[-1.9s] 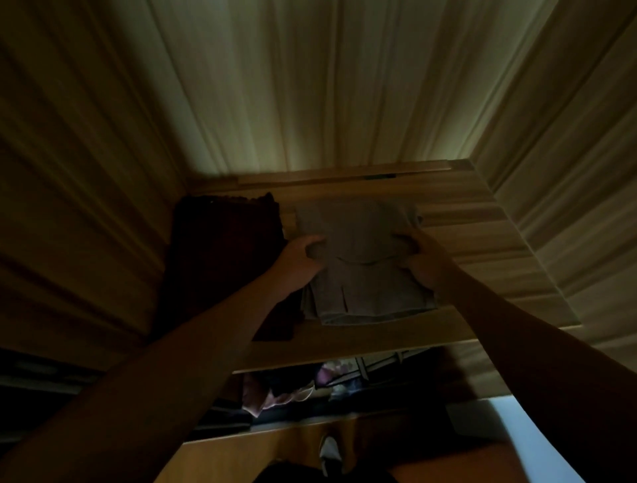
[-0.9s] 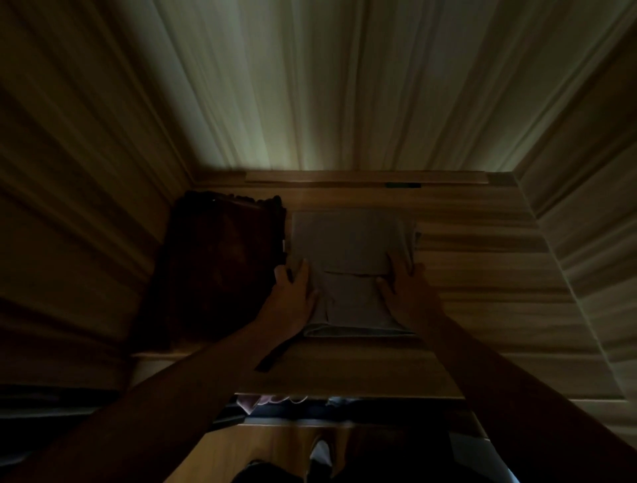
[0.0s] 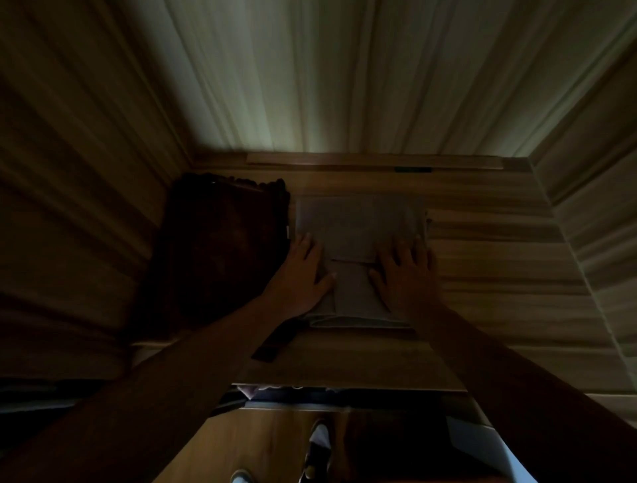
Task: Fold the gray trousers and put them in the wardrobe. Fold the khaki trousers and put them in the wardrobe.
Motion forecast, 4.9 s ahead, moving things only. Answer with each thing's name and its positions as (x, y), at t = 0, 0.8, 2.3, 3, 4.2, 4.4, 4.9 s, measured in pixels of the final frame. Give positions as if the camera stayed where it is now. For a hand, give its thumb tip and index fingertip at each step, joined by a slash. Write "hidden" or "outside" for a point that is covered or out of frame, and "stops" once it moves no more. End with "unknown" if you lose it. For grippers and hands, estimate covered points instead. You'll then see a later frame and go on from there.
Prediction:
folded gray trousers: (359, 259) (316, 310) hidden hidden hidden hidden hidden
left hand: (336, 271)/(317, 237) outside/(112, 480) unknown
right hand: (368, 269)/(380, 242) outside/(146, 443) outside unknown

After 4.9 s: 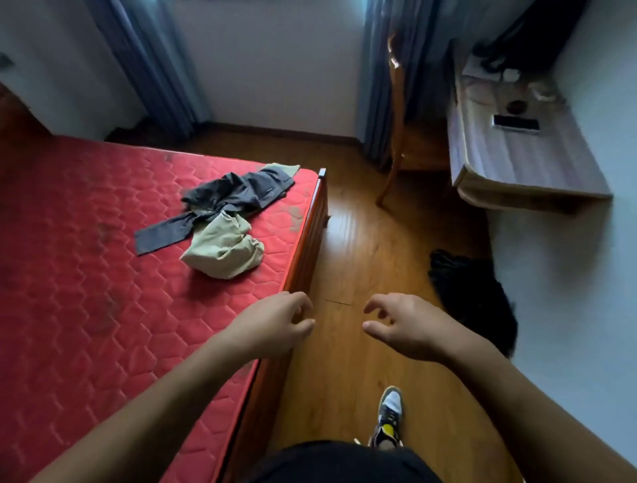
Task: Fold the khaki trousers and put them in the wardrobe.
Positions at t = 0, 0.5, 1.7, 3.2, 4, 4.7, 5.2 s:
khaki trousers: (223, 247) (223, 247) (223, 247) (205, 208) (134, 183) (96, 202) (79, 192)
left hand: (315, 320)/(311, 308) (297, 230)/(289, 229) (224, 204)/(221, 211) (182, 227)/(178, 213) outside outside outside
right hand: (358, 322)/(361, 307) (323, 219)/(322, 217) (236, 190)/(233, 194) (195, 190)/(186, 189) (122, 108)/(101, 89) (120, 115)/(87, 104) (34, 62)/(45, 66)

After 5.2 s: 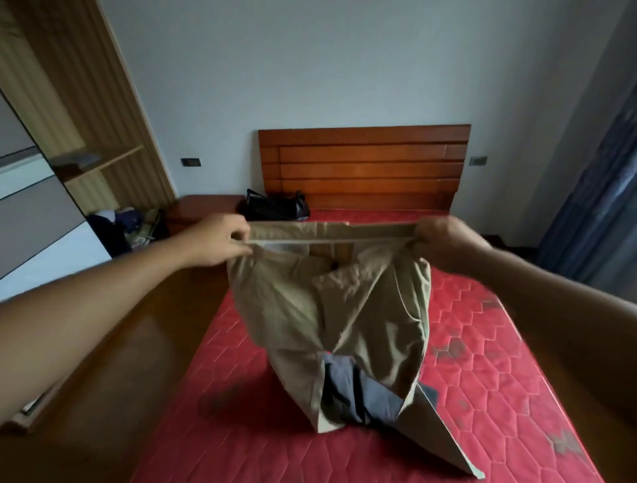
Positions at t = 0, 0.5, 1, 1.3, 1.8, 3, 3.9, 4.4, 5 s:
khaki trousers: (336, 319) (343, 215) (339, 255) (335, 278) (340, 275) (365, 313) (352, 339) (334, 338) (352, 336)
left hand: (251, 254)/(240, 249) (245, 99)/(228, 107) (239, 151)/(251, 148) (253, 177)/(258, 183) (257, 171)/(247, 175) (380, 211)/(365, 208) (339, 240)/(350, 230) (330, 243)/(346, 234) (333, 235)/(325, 235)
right hand: (410, 245)/(417, 251) (465, 97)/(468, 113) (462, 143)/(440, 145) (443, 162)/(439, 177) (441, 167)/(451, 166) (366, 198)/(356, 200) (388, 247)/(385, 238) (393, 254)/(385, 244) (370, 224)/(379, 233)

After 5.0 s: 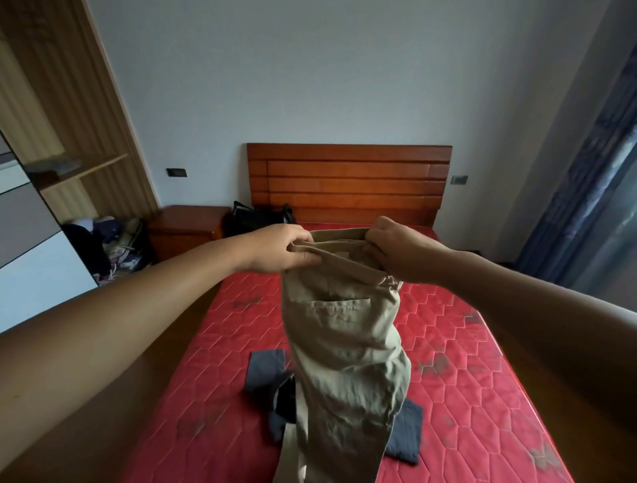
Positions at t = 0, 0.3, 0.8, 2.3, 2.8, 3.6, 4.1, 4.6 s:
khaki trousers: (343, 359) (346, 362) (340, 342) (567, 307) outside outside (565, 291) (542, 297)
left hand: (326, 257)/(318, 256) (322, 253)/(318, 263) (304, 216)/(305, 228) (506, 163)/(534, 158) (603, 154)/(584, 184) outside (632, 169)/(632, 143) (589, 174)/(581, 145)
right hand: (361, 245)/(370, 254) (365, 246)/(377, 256) (388, 225)/(395, 236) outside outside outside (587, 292)/(590, 307) (560, 281)/(551, 283)

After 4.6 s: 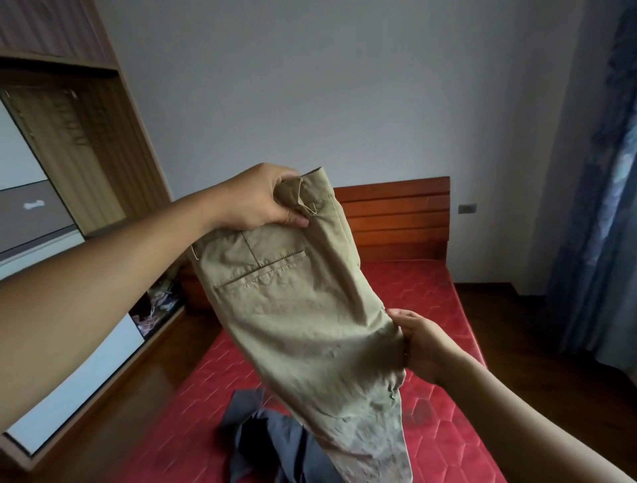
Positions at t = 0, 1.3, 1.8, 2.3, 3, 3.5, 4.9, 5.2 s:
khaki trousers: (318, 334) (313, 338) (317, 356) (316, 397) (403, 413) (465, 435) (441, 460) (441, 472)
left hand: (307, 227)/(307, 203) (310, 225)/(314, 203) (319, 248)/(314, 226) (241, 307)/(239, 286) (304, 265)/(327, 229) (417, 327)/(418, 300) outside outside
right hand: (386, 318)/(381, 321) (367, 336)/(379, 334) (327, 252)/(337, 237) (325, 261)/(339, 253) (447, 224)/(461, 204) (509, 316)/(510, 310) outside outside

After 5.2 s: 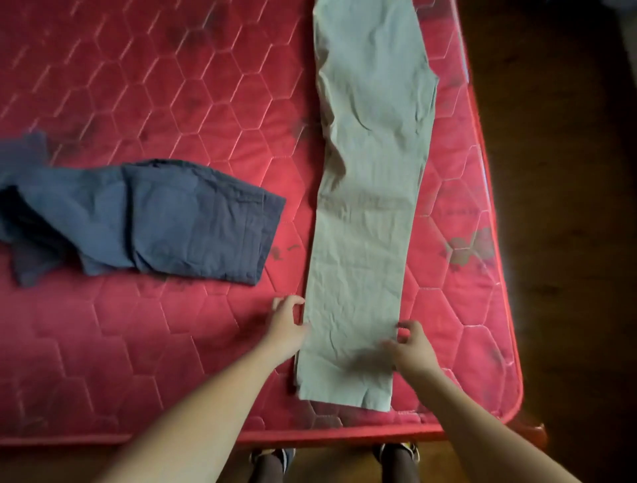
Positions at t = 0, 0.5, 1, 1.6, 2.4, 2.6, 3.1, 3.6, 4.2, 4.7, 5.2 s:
khaki trousers: (366, 199) (366, 215) (377, 228) (383, 243) (380, 224) (380, 216) (380, 202) (377, 187) (376, 164) (377, 141) (373, 133)
left hand: (306, 327)/(303, 305) (315, 368)/(307, 337) (339, 395)/(331, 403) (343, 399)/(329, 394) (366, 272)/(365, 244) (365, 228)/(360, 196) (361, 171)/(353, 140) (359, 133)/(353, 105) (360, 78)/(353, 48) (357, 86)/(352, 57) (366, 19)/outside
right hand: (384, 346)/(393, 330) (381, 366)/(377, 370) (410, 377)/(411, 392) (427, 395)/(439, 394) (390, 280)/(393, 250) (373, 219)/(377, 191) (375, 157)/(381, 131) (377, 155)/(383, 135) (377, 107)/(382, 81) (367, 52)/(376, 27) (368, 53)/(377, 26)

